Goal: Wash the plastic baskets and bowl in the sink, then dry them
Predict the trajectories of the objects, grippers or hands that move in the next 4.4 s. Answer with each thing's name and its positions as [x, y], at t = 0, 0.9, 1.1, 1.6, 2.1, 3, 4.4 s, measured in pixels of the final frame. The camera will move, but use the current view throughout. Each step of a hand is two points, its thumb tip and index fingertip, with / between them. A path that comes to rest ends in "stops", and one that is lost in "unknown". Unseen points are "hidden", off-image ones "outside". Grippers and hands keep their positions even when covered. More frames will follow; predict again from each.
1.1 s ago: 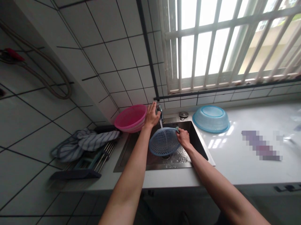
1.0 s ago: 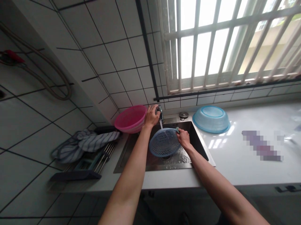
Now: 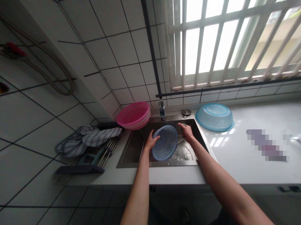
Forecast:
blue perforated plastic basket: [165, 143] [167, 141] [168, 137] [171, 133] [174, 133] [180, 140] [181, 139]
green dishcloth: [184, 126] [174, 135] [179, 135] [173, 130] [171, 136] [168, 137] [172, 129]
left hand: [160, 136]/[155, 129] [160, 133]/[157, 132] [158, 131]/[159, 133] [159, 129]/[164, 131] [160, 128]/[166, 129] [167, 132]/[168, 129] [166, 131]/[170, 130]
right hand: [178, 122]/[182, 128] [176, 126]/[175, 133] [179, 124]/[175, 131] [177, 125]/[175, 127] [170, 132]/[170, 132] [168, 138]/[166, 137] [171, 129]/[170, 129]

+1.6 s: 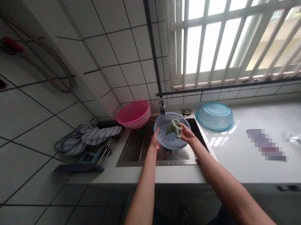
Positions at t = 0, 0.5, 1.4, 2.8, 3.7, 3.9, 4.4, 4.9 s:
blue perforated plastic basket: [172, 132] [174, 132] [180, 138] [182, 138] [179, 136] [182, 138] stops
green dishcloth: [174, 129] [172, 135] [169, 136] [172, 128] [167, 140] [173, 129] [169, 128] [167, 133]
left hand: [159, 128]/[165, 130] [161, 127]/[166, 128] [167, 131]/[168, 128] [166, 130]/[170, 129] [165, 130]/[166, 129] [171, 135]/[168, 132] [164, 128]/[168, 128] [164, 129]/[170, 128]
right hand: [177, 124]/[175, 125] [170, 130]/[171, 131] [168, 137]/[166, 136] [171, 128]/[170, 127] [165, 139]/[164, 138] [171, 127]/[172, 127] [168, 129]/[167, 129] [168, 133]/[167, 131]

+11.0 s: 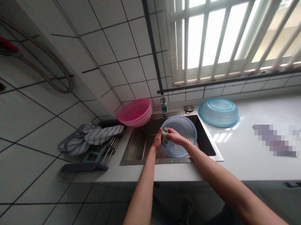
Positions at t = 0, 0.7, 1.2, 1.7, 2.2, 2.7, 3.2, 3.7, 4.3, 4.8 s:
green dishcloth: [165, 136] [178, 124] [171, 126] [165, 138] [174, 126] [164, 141] [172, 128] [168, 132] [167, 130] [170, 127]
left hand: [161, 128]/[167, 128] [170, 137]/[167, 124] [164, 130]/[168, 127] [161, 129]/[166, 128] [163, 129]/[169, 127] [160, 127]/[166, 131] [168, 134]/[167, 128] [162, 129]/[169, 131] stops
right hand: [164, 135]/[163, 134] [178, 118]/[177, 121] [169, 128]/[169, 127] [164, 138]/[164, 136] [175, 120]/[174, 123] [163, 144]/[167, 145] [171, 124]/[170, 126] [169, 131]/[168, 132] [168, 131]/[167, 131] [170, 127]/[169, 127]

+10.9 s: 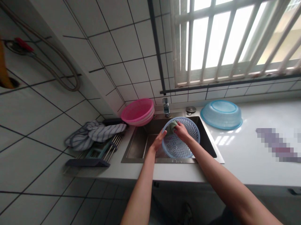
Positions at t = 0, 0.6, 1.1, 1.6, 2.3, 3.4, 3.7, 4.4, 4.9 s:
green dishcloth: [172, 128] [172, 128] [167, 135] [174, 127] [169, 130] [165, 137] [175, 126] [170, 129] [172, 129]
right hand: [172, 126]/[172, 125] [171, 126]/[171, 126] [166, 136]/[165, 136] [173, 124]/[173, 125] [169, 130]/[168, 129] [164, 131]/[164, 136] [174, 121]/[172, 124] [169, 129]/[168, 130] [171, 128]/[171, 129]

